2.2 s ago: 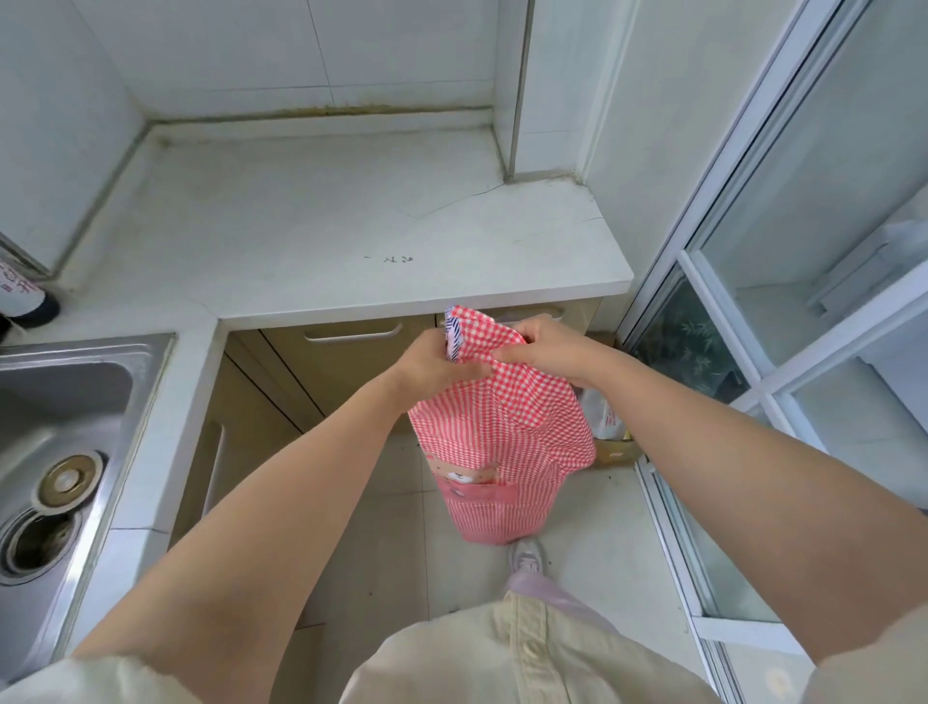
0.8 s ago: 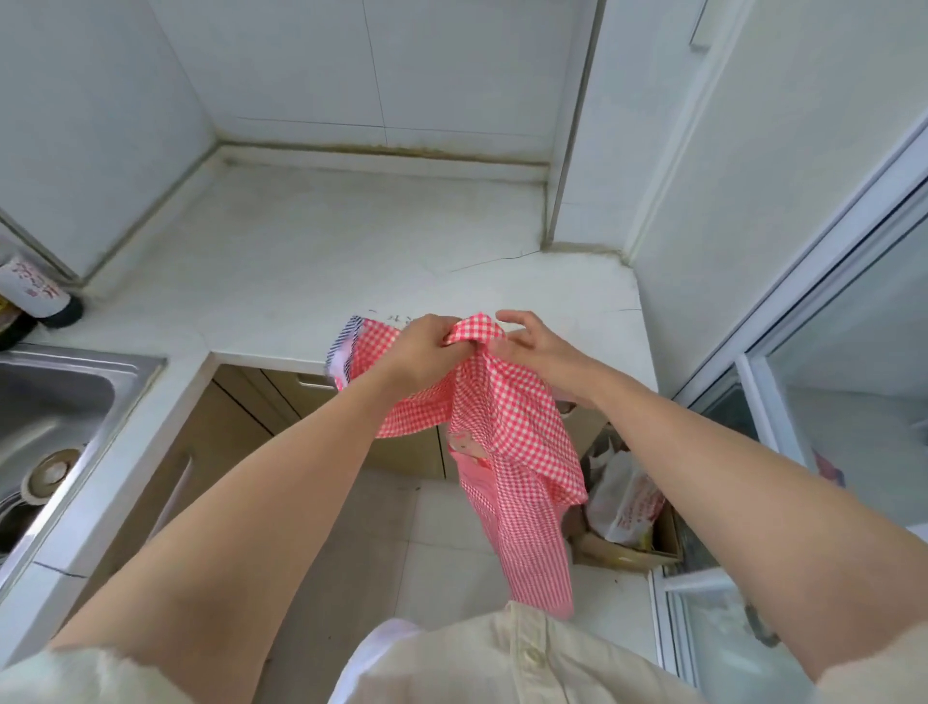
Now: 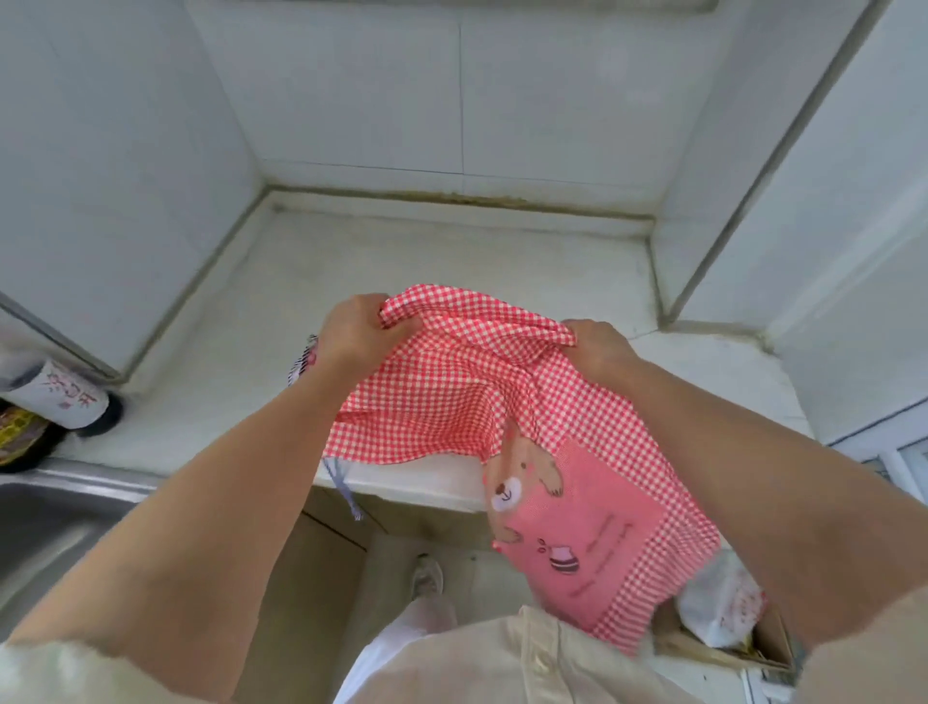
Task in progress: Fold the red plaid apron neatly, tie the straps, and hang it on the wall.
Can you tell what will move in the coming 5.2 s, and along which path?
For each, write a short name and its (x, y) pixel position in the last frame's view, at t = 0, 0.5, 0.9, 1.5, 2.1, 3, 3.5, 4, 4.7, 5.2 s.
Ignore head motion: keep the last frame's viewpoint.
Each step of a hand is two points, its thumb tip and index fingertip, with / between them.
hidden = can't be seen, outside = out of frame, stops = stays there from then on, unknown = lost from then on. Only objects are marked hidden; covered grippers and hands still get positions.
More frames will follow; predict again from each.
red plaid apron: (529, 428) (429, 369) (410, 379) (419, 364) (427, 351) (447, 339) (434, 343) (435, 261) (451, 374) (484, 369)
left hand: (418, 317)/(396, 326) (332, 284)/(320, 245) (431, 360)/(425, 321) (428, 367)/(416, 315) (428, 330)/(399, 299) (474, 365)/(481, 342) (444, 363)/(441, 346) (442, 302)/(424, 288) (485, 474)/(461, 460) (466, 365)/(467, 354)
right hand: (550, 342)/(550, 344) (448, 298)/(453, 305) (427, 300)/(442, 285) (489, 428)/(511, 434) (536, 325)/(544, 334) (549, 395)/(534, 480) (569, 408)/(561, 416) (632, 224)/(627, 211) (660, 435)/(666, 436) (679, 385)/(670, 381)

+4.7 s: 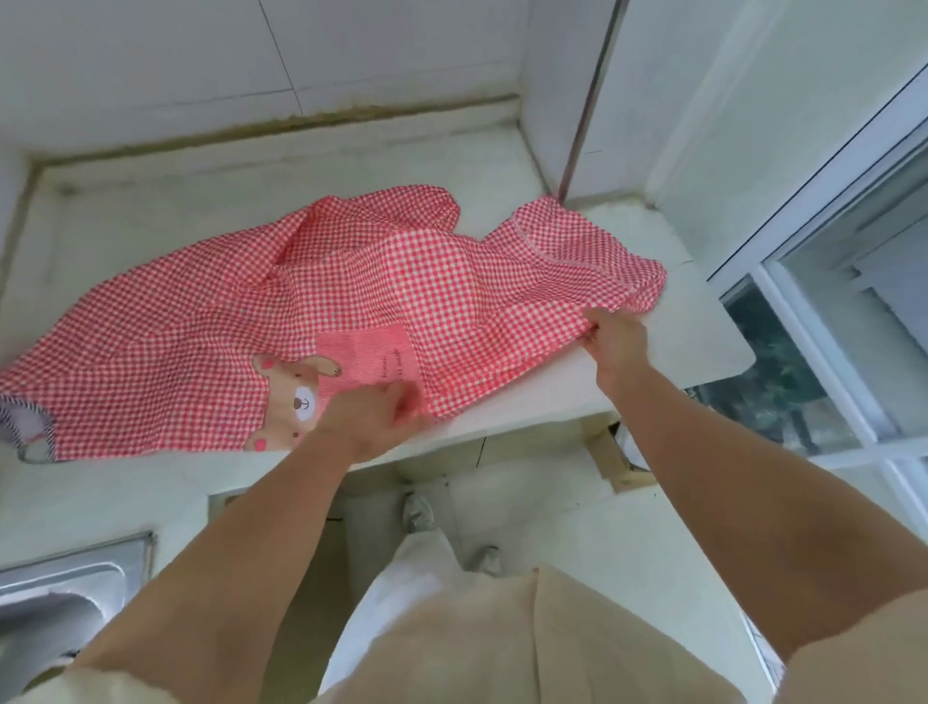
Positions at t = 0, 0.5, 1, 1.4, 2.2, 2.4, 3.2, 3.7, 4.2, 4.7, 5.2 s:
red plaid apron: (362, 327) (396, 310) (365, 310) (365, 327) (373, 329) (373, 331) (395, 307) (423, 295) (446, 284) (454, 285) (446, 295)
left hand: (433, 415)/(404, 410) (376, 312)/(374, 300) (342, 232)/(349, 225) (333, 251)/(335, 242) (417, 311)/(401, 253) (426, 318)/(408, 264) (503, 264)/(490, 253) (552, 266)/(544, 255) (601, 263)/(590, 254) (589, 283)/(607, 269) (580, 295)/(579, 296)
right hand: (583, 318)/(588, 317) (588, 264)/(579, 263) (486, 283)/(468, 249) (508, 271)/(530, 272) (516, 289)/(516, 258) (523, 296)/(526, 274) (644, 259)/(636, 253) (665, 266)/(655, 256) (667, 255)/(654, 229) (659, 262)/(650, 245) (673, 277)/(649, 282)

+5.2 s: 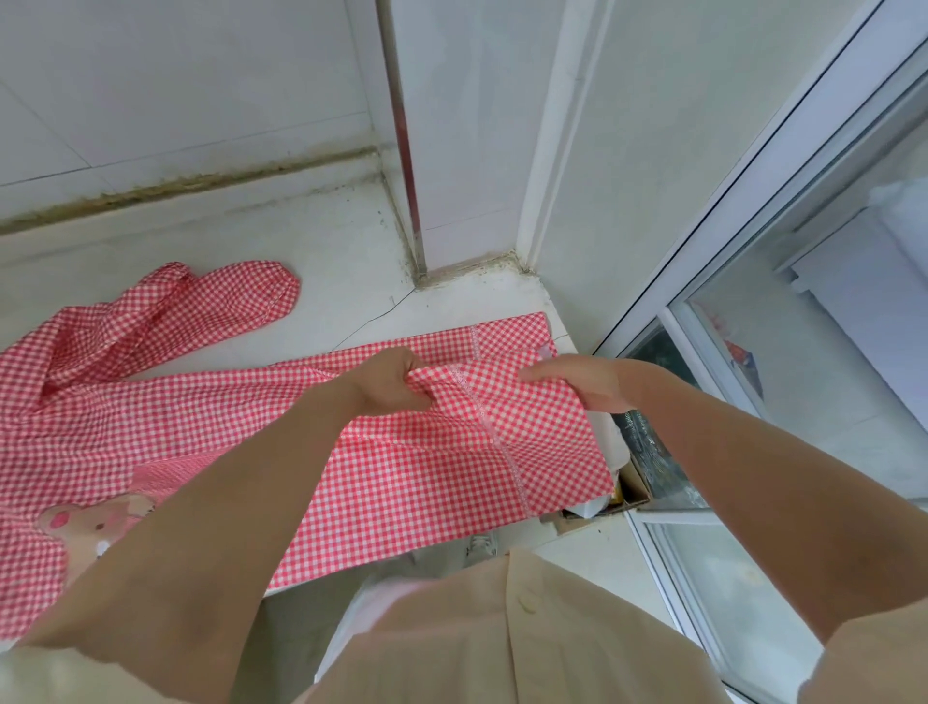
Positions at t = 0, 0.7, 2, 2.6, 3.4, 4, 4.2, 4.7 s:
red plaid apron: (239, 435) (209, 450) (408, 440) (415, 425) (250, 400) (263, 415) stops
left hand: (423, 402)/(423, 404) (397, 446)/(381, 458) (472, 308)/(463, 307) (479, 304)/(462, 302) (456, 339)/(470, 331) (416, 342)/(405, 309) (415, 348)/(385, 310) (399, 375)/(369, 344)
right hand: (510, 389)/(511, 372) (536, 446)/(540, 443) (514, 363)/(536, 371) (573, 358)/(587, 383) (507, 371)/(499, 354) (525, 303)/(520, 307) (525, 296)/(517, 295) (507, 326)/(517, 333)

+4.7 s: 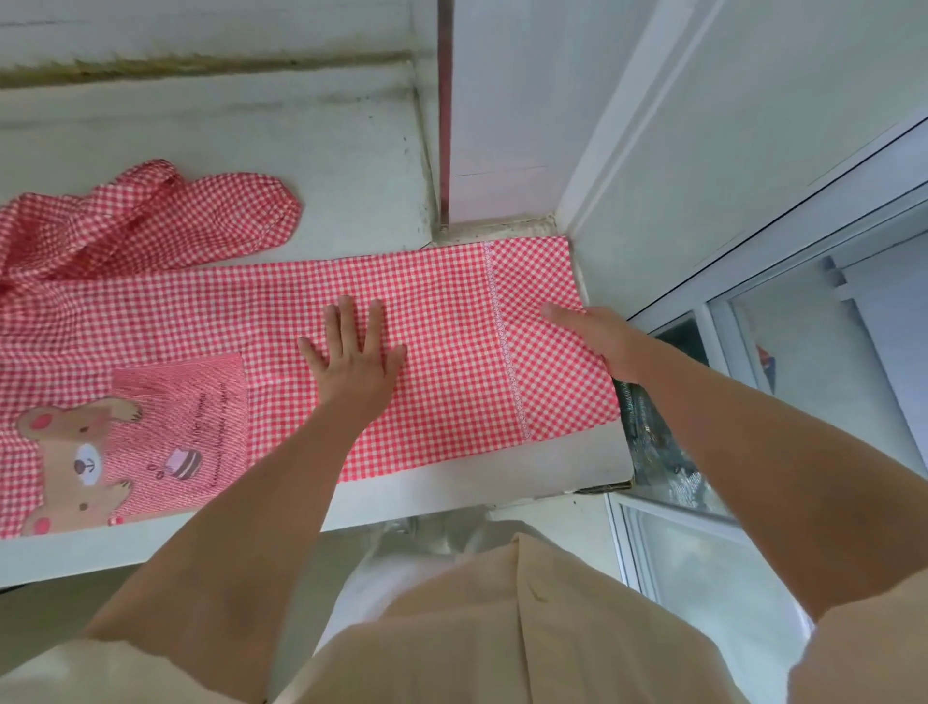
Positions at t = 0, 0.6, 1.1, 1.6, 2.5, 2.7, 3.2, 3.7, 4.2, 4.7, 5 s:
red plaid apron: (254, 356) (242, 367) (233, 364) (233, 364) (233, 364) (233, 364) (233, 364) (233, 364) (219, 359) (218, 360) (198, 368)
left hand: (400, 340)/(371, 298) (388, 376)/(355, 328) (299, 401)/(279, 355) (213, 396)/(195, 354) (139, 467)/(104, 436) (152, 478)/(118, 448) (30, 459)/(15, 415) outside (73, 318)/(60, 292) (53, 364)/(29, 357) (31, 332)/outside
right hand: (530, 309)/(539, 313) (554, 298)/(569, 270) (423, 361)/(417, 321) (274, 376)/(274, 330) (241, 446)/(238, 394) (273, 432)/(264, 385) (153, 411)/(157, 365) (77, 255)/(77, 239) (186, 253)/(186, 231) (218, 399)/(218, 385) (196, 316)/(200, 293)

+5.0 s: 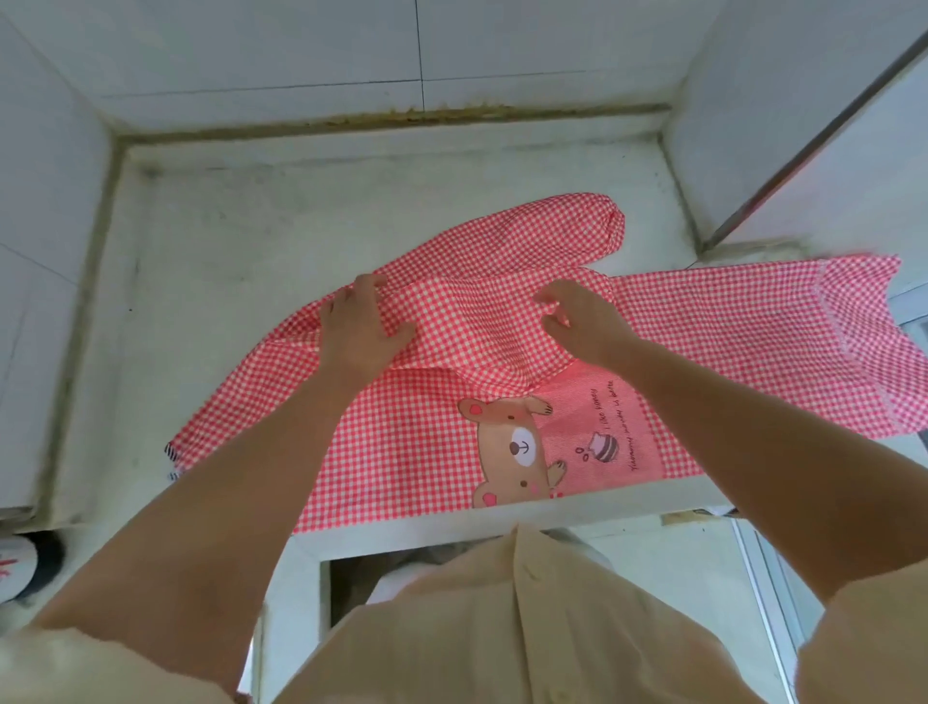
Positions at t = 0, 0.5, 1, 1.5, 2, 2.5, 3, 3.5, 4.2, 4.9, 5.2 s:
red plaid apron: (522, 363) (517, 356) (547, 370) (536, 388) (541, 374) (539, 351) (532, 359) (512, 364) (526, 370) (522, 374) (525, 378)
left hand: (417, 325)/(385, 289) (393, 393)/(394, 359) (363, 386)/(372, 377) (418, 495)/(411, 477) (422, 365)/(440, 352) (433, 328)/(421, 295) (408, 362)/(384, 348) (309, 453)/(326, 466) (303, 423)/(302, 425) (297, 487)/(303, 494) (314, 483)/(272, 466)
right hand: (544, 316)/(536, 297) (533, 299)/(524, 285) (627, 294)/(624, 285) (655, 455)/(664, 431) (638, 383)/(633, 358) (659, 332)/(680, 342) (622, 327)/(624, 312) (495, 432)/(504, 484) (602, 371)/(604, 389) (621, 445)/(619, 451) (651, 438)/(649, 434)

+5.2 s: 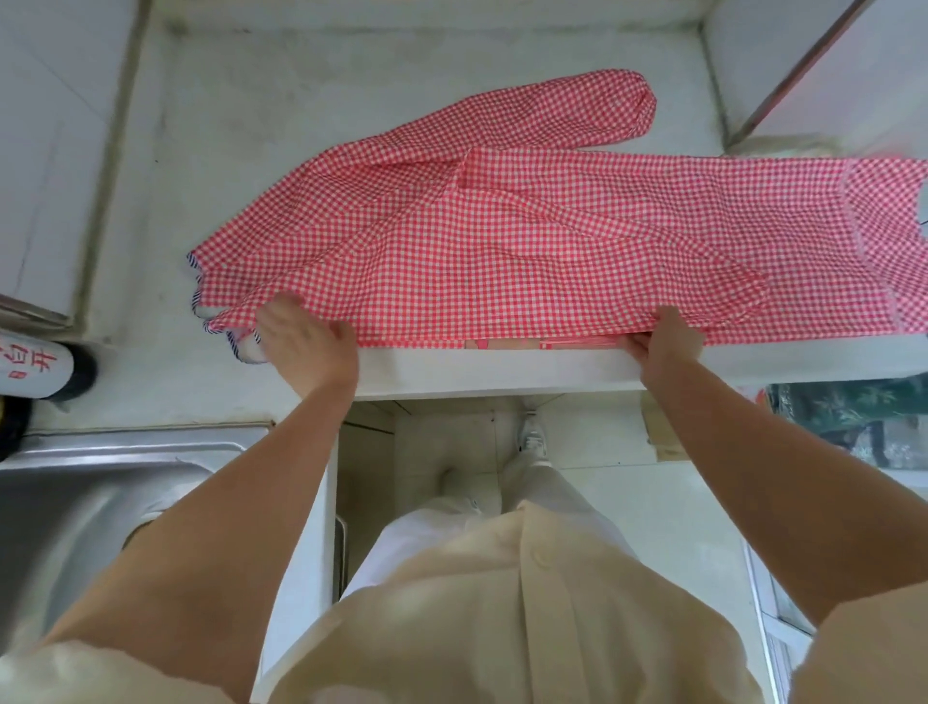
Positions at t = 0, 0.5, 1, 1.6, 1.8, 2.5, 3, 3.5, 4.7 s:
red plaid apron: (536, 247) (542, 245) (551, 241) (546, 249) (546, 249) (510, 237) (517, 258) (527, 251) (548, 251)
left hand: (328, 321)/(289, 300) (480, 331)/(433, 286) (497, 322)/(449, 310) (488, 289)/(449, 277) (468, 259)/(441, 226) (417, 128)/(410, 113) (458, 109)/(451, 107) (489, 215)/(514, 189) (389, 244)/(389, 274)
right hand: (655, 313)/(654, 314) (758, 318)/(751, 310) (762, 309)/(773, 306) (639, 285)/(629, 252) (592, 248)/(586, 214) (493, 138)/(501, 158) (479, 211)/(478, 179) (547, 194)/(528, 198) (575, 196)/(574, 201)

